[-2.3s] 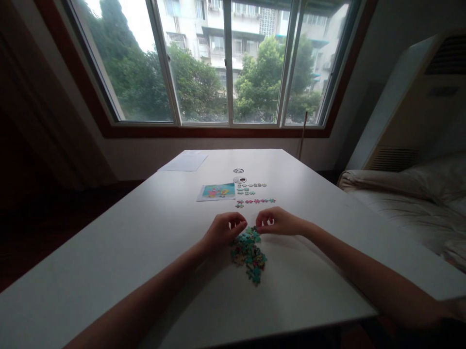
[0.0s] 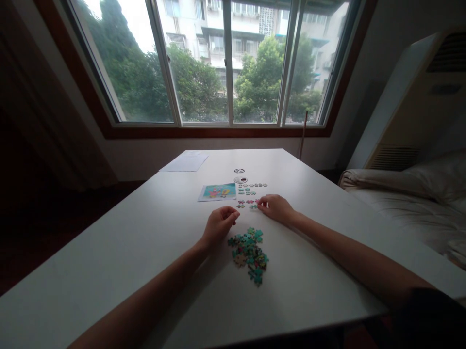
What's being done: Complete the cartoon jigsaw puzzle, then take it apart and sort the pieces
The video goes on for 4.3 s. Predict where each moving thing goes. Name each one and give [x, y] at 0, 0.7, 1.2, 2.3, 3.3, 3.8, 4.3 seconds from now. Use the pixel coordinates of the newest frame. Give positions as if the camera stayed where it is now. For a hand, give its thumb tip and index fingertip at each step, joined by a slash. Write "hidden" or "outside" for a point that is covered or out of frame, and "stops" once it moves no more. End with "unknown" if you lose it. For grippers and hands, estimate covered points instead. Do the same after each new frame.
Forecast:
multicolored jigsaw piece: hidden hidden hidden [252, 223] [261, 200] [264, 205] [262, 208]
left hand: [240, 213]/[239, 217] [240, 213]/[239, 218] [239, 213]/[238, 217] [250, 224]/[249, 227] [242, 215]/[240, 220] stops
right hand: [260, 206]/[259, 207] [250, 203]/[250, 204] [254, 222]/[254, 222] [255, 222]/[258, 221] [268, 203]/[266, 202] [269, 204]/[269, 205] [267, 212]/[263, 211]

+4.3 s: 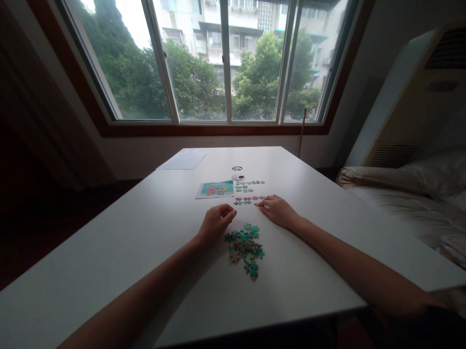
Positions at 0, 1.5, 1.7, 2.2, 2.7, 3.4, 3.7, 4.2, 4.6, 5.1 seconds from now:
blue-green jigsaw piece: hidden [258, 248] [255, 243] [249, 224] [243, 210] [258, 192] [263, 190] [260, 194] [269, 184] [264, 181]
left hand: [236, 212]/[234, 217] [236, 211]/[234, 216] [237, 212]/[235, 218] [248, 226]/[247, 229] [246, 215]/[242, 219] [242, 214]/[240, 218] [240, 213]/[238, 218] [240, 215]/[238, 220] stops
right hand: [262, 208]/[258, 207] [261, 254]/[259, 246] [259, 246]/[258, 242] [252, 224]/[254, 224] [249, 220]/[248, 205] [261, 201]/[261, 192] [267, 196]/[266, 188] [263, 198]/[263, 193] [270, 187]/[271, 185] [267, 183]/[267, 181]

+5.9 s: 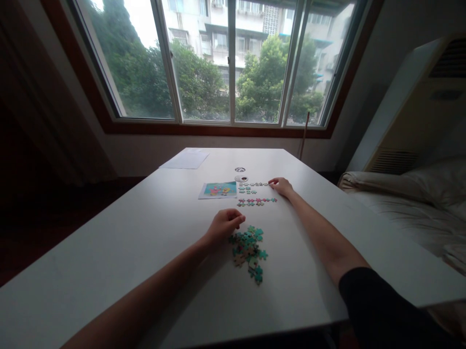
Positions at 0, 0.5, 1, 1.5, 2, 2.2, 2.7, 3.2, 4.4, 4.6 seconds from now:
turquoise jigsaw piece: hidden hidden [260, 235] [260, 237] [259, 231] [258, 230] [256, 219] [266, 206] [244, 212] [245, 212]
left hand: [246, 217]/[243, 223] [246, 218]/[242, 224] [248, 219]/[245, 225] [249, 220]/[245, 226] [257, 231]/[256, 235] [256, 230]/[256, 234] [253, 220]/[250, 224] [252, 219]/[249, 222] [238, 220]/[241, 209] [239, 223]/[242, 211]
right hand: [271, 184]/[269, 183] [263, 191]/[261, 190] [263, 245]/[257, 233] [262, 239]/[260, 236] [260, 229]/[258, 223] [259, 232]/[257, 224] [265, 222]/[263, 219] [274, 209]/[272, 208] [250, 212]/[247, 208] [252, 213]/[247, 212]

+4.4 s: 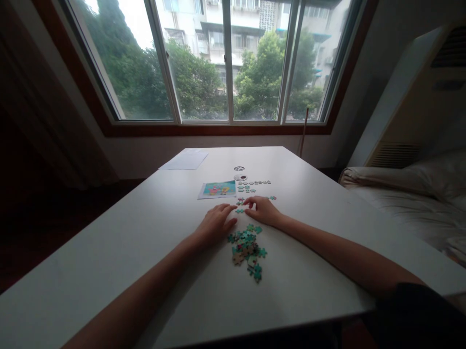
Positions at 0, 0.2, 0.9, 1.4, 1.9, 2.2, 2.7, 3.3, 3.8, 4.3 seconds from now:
teal-green jigsaw piece: [258, 230] [258, 230] [258, 230] [258, 230] [258, 230] [260, 231] [255, 227] [255, 219] [261, 209] [268, 201]
left hand: [235, 220]/[238, 208] [236, 222]/[239, 211] [238, 221]/[240, 208] [237, 222]/[236, 208] [238, 222]/[236, 210] [238, 222]/[238, 217] [250, 226]/[251, 229] [253, 220]/[250, 226] [251, 220]/[250, 225] [248, 221]/[248, 226]
right hand: [247, 211]/[244, 207] [249, 212]/[244, 211] [250, 211]/[246, 210] [257, 222]/[255, 221] [264, 237]/[261, 228] [264, 237]/[263, 231] [261, 226]/[259, 224] [259, 226]/[259, 216] [265, 215]/[266, 208] [271, 207]/[272, 200]

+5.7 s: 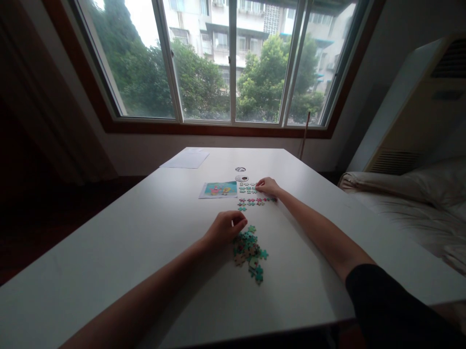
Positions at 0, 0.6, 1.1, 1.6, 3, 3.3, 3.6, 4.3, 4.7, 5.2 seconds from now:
green jigsaw piece: hidden hidden [250, 227] [251, 225] [277, 199] [277, 200] [274, 203] [266, 191] [262, 191] [260, 191]
right hand: [256, 188]/[257, 187] [257, 188]/[256, 187] [261, 220]/[258, 221] [261, 224]/[258, 224] [280, 201]/[278, 201] [279, 202]/[277, 202] [276, 205]/[275, 205] [267, 191]/[267, 191] [264, 192]/[262, 191] [257, 190]/[257, 190]

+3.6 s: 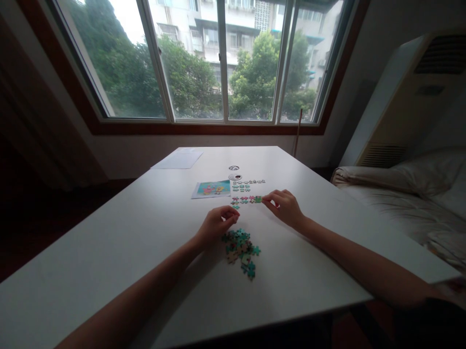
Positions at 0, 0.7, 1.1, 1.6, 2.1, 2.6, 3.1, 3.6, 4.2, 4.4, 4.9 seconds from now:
green jigsaw piece: [258, 200] [254, 188] stops
teal patterned jigsaw piece: hidden hidden hidden hidden hidden hidden [242, 233] [244, 231] [246, 214] stops
right hand: [264, 202]/[263, 202] [257, 189]/[257, 188] [254, 189]/[253, 189] [248, 188]/[248, 188] [252, 186]/[251, 186] [252, 187]/[252, 187] [245, 234]/[239, 231] [247, 235]/[242, 230] [248, 219]/[249, 217] [247, 221]/[245, 213] [248, 225]/[246, 214]

